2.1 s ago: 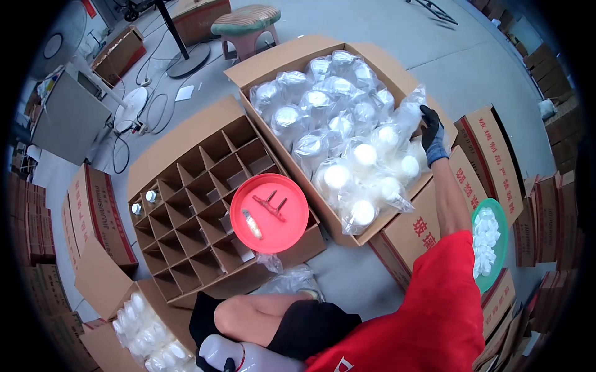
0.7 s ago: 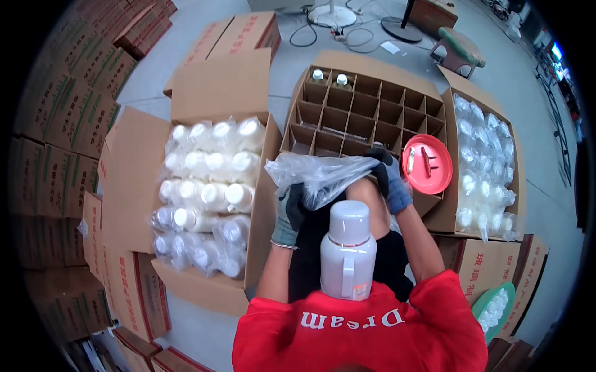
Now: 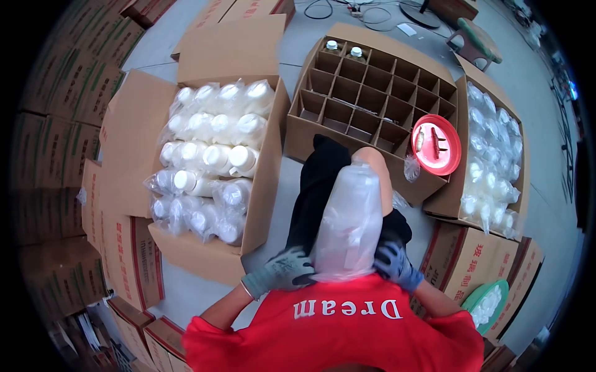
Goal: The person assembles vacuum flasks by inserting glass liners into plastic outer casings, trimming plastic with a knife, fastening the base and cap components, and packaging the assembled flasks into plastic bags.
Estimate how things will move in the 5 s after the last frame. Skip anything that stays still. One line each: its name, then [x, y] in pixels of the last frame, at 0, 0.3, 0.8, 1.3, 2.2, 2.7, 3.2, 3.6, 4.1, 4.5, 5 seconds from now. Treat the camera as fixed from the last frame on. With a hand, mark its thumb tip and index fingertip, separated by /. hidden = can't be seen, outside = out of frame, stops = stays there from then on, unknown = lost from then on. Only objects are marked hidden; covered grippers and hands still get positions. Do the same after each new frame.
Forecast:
lavender flask with cap: [350, 226] [342, 222] [190, 205] [194, 217] [182, 211] stops
clear plastic bag: [350, 221] [339, 220] [187, 206] [192, 217] [182, 211] stops
white flask casing: [194, 183] [194, 183] [194, 183] [194, 183] [194, 183] [183, 181] [333, 127] [360, 224] [359, 220] stops
white cup cap: [183, 180] [183, 180] [183, 180] [183, 180] [276, 134] [447, 138] [451, 155] stops
white flask base ring: hidden hidden hidden hidden hidden hidden [369, 64] [367, 186] [370, 181] [377, 154] [347, 71]
left hand: [307, 280]/[314, 268] [329, 233]/[312, 208] [200, 230]/[204, 226] [206, 207]/[205, 211] [193, 157]/[196, 155] [180, 181]/[165, 171] [279, 203]/[266, 167] [330, 185]/[342, 173] [320, 180]/[330, 171] [362, 161]/[366, 136] [335, 78]/[350, 82]
right hand: [381, 265]/[378, 257] [380, 276]/[375, 270] [378, 212]/[371, 200] [390, 138]/[391, 140] [265, 152]/[254, 134] [441, 140]/[447, 131] [389, 107]/[387, 87] [391, 207]/[389, 189] [404, 198]/[399, 177] [392, 160]/[392, 130] [363, 98]/[361, 71]

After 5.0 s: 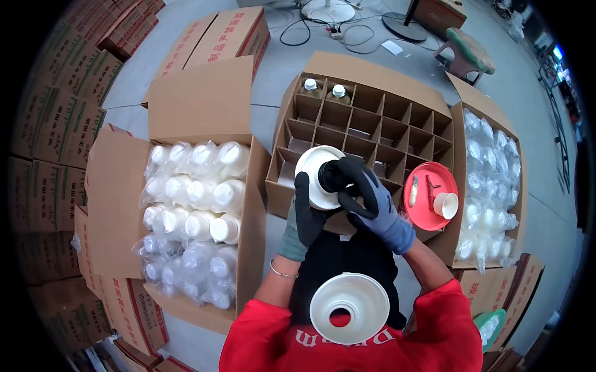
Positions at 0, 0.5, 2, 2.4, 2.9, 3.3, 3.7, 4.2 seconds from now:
white flask casing: [349, 308] [349, 308] [349, 308] [321, 324] [314, 319] [311, 308] [340, 301] [346, 302]
white flask base ring: [323, 177] [352, 172] [381, 161] [381, 161] [381, 161] [381, 161] [381, 161] [371, 159]
silver glass liner: [338, 94] [338, 94] [337, 212] [284, 322] [355, 321] [356, 311] [353, 297] [352, 294]
left hand: [309, 179]/[329, 169] [331, 194]/[343, 182] [340, 258]/[318, 179] [288, 319]/[282, 299] [318, 322]/[318, 300] [296, 301]/[292, 282] [349, 300]/[343, 281] [355, 265]/[354, 248]
right hand: [344, 200]/[342, 166] [358, 178]/[356, 158] [386, 254]/[386, 233] [365, 356]/[375, 326] [353, 367]/[363, 327] [353, 366]/[383, 330] [376, 320]/[376, 294] [374, 164]/[364, 149]

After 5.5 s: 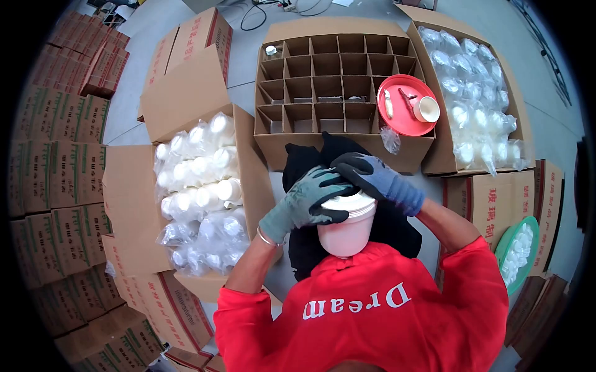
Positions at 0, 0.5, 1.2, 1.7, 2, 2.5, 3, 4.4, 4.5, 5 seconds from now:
white flask casing: [346, 226] [347, 228] [347, 227] [365, 239] [354, 253] [359, 249] [340, 259] [385, 219] [390, 221] [393, 193]
white flask base ring: [348, 197] [349, 196] [352, 204] [400, 226] [391, 253] [391, 225] [375, 246] [424, 206] [427, 209] [425, 179]
left hand: [344, 223]/[351, 187] [339, 213]/[345, 186] [322, 211]/[319, 186] [341, 221]/[344, 211] [342, 225]/[350, 223] [334, 232]/[341, 223] [327, 236]/[335, 228] [357, 197]/[362, 186] [357, 196]/[364, 184] [357, 169]/[363, 160]
right hand: [346, 180]/[334, 170] [347, 181]/[333, 172] [343, 196]/[328, 182] [394, 217]/[384, 189] [375, 261]/[364, 226] [379, 225]/[370, 198] [365, 252]/[353, 226] [413, 199]/[418, 168] [418, 203]/[420, 165] [423, 170]/[414, 142]

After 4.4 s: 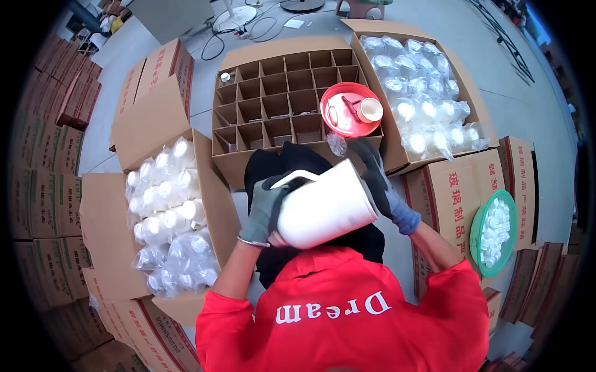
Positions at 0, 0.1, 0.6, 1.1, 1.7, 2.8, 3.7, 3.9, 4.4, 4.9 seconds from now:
white flask casing: [324, 207] [327, 208] [327, 184] [279, 120] [274, 120] [266, 196] [285, 164] [285, 152] [292, 215] [293, 216]
white cup cap: [370, 110] [370, 110] [370, 110] [370, 109] [320, 135] [247, 228] [226, 163] [220, 141] [281, 149] [280, 157]
white flask base ring: [362, 190] [364, 190] [359, 165] [261, 84] [243, 106] [278, 172] [322, 158] [325, 147] [314, 238] hidden
red two-pronged wrench tool: [351, 106] [351, 106] [351, 106] [351, 106] [351, 106] [358, 106] [328, 144] [326, 152] [364, 108] [364, 108]
clear plastic bag: [344, 177] [344, 177] [344, 177] [344, 177] [344, 177] [344, 177] [344, 177] [344, 177] [344, 177] [303, 98]
left hand: [294, 190]/[298, 180] [293, 190]/[299, 178] [292, 166]/[298, 158] [281, 149]/[278, 135] [303, 158]/[297, 147] [234, 190]/[238, 186] [250, 163]/[256, 153] [254, 152]/[258, 141] [274, 213]/[280, 181] [258, 138]/[256, 109]
right hand: [351, 185]/[351, 156] [351, 185]/[348, 150] [352, 154]/[343, 133] [360, 124]/[363, 114] [335, 136]/[346, 99] [350, 113]/[352, 105] [322, 151]/[320, 155] [322, 143]/[318, 153] [351, 156]/[358, 148] [319, 72]/[314, 75]

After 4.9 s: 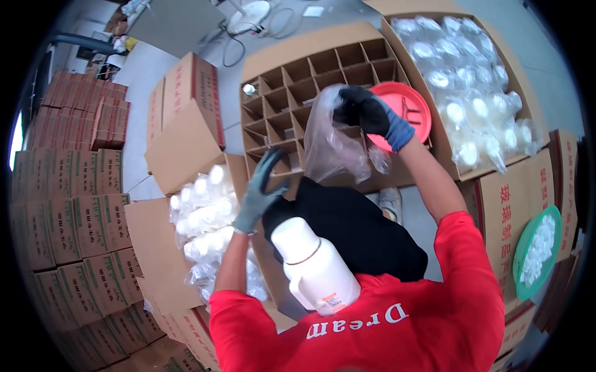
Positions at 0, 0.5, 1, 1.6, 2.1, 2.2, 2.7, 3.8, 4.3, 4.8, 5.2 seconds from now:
white flask casing: [321, 276] [321, 276] [321, 276] [321, 276] [342, 265] [345, 262] [369, 248] [494, 65] [514, 103] stops
white cup cap: [295, 240] [295, 240] [295, 240] [295, 240] [327, 241] [330, 247] [370, 212] [462, 39] [517, 101] stops
clear plastic bag: [332, 139] [332, 112] [327, 150] [298, 202] [327, 257] [336, 255] [364, 242] [492, 69] [515, 101] stops
lavender flask casing: [498, 77] [498, 77] [498, 77] [498, 77] [498, 77] [498, 77] [498, 77] [554, 109] [497, 136] [347, 282] [311, 273]
lavender flask base ring: hidden hidden hidden hidden hidden hidden hidden hidden [497, 81] [340, 246] [303, 236]
left hand: [288, 186]/[279, 155] [309, 133]/[306, 124] [289, 160]/[291, 151] [276, 240]/[285, 231] [335, 325]/[345, 316] [358, 320]/[369, 305] [338, 257]/[329, 252] [496, 77]/[498, 78] [477, 76]/[482, 86] [315, 225]/[325, 214] [276, 236]/[287, 219]
right hand: [348, 95]/[343, 99] [340, 40]/[326, 48] [332, 139]/[334, 107] [360, 185]/[360, 158] [385, 297]/[383, 279] [369, 298]/[376, 268] [371, 294]/[360, 276] [543, 135]/[547, 127] [503, 183]/[500, 164] [344, 268]/[338, 238] [324, 259]/[312, 246]

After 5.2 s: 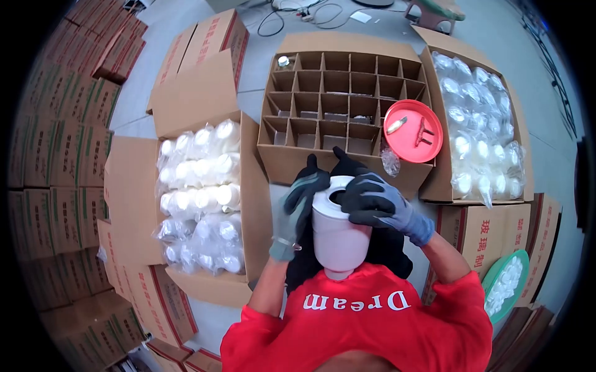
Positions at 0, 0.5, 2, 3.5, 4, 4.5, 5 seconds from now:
silver glass liner: [284, 63] [284, 63] [284, 63] [284, 63] [284, 63] [279, 66] [296, 92]
lavender flask casing: [341, 234] [341, 231] [338, 229] [344, 215] stops
lavender flask base ring: [339, 197] [323, 190] [325, 181] [305, 109] [343, 96] stops
left hand: [310, 191]/[321, 180] [317, 215]/[325, 198] [289, 164]/[306, 157] [314, 129]/[303, 105] [285, 128]/[274, 111] [286, 128]/[277, 112] [285, 111]/[254, 82]
right hand: [357, 222]/[349, 207] [319, 161]/[314, 155] [349, 169]/[339, 151] [303, 112]/[300, 110] [329, 91]/[334, 82] [283, 67]/[279, 57] [337, 77]/[330, 87]

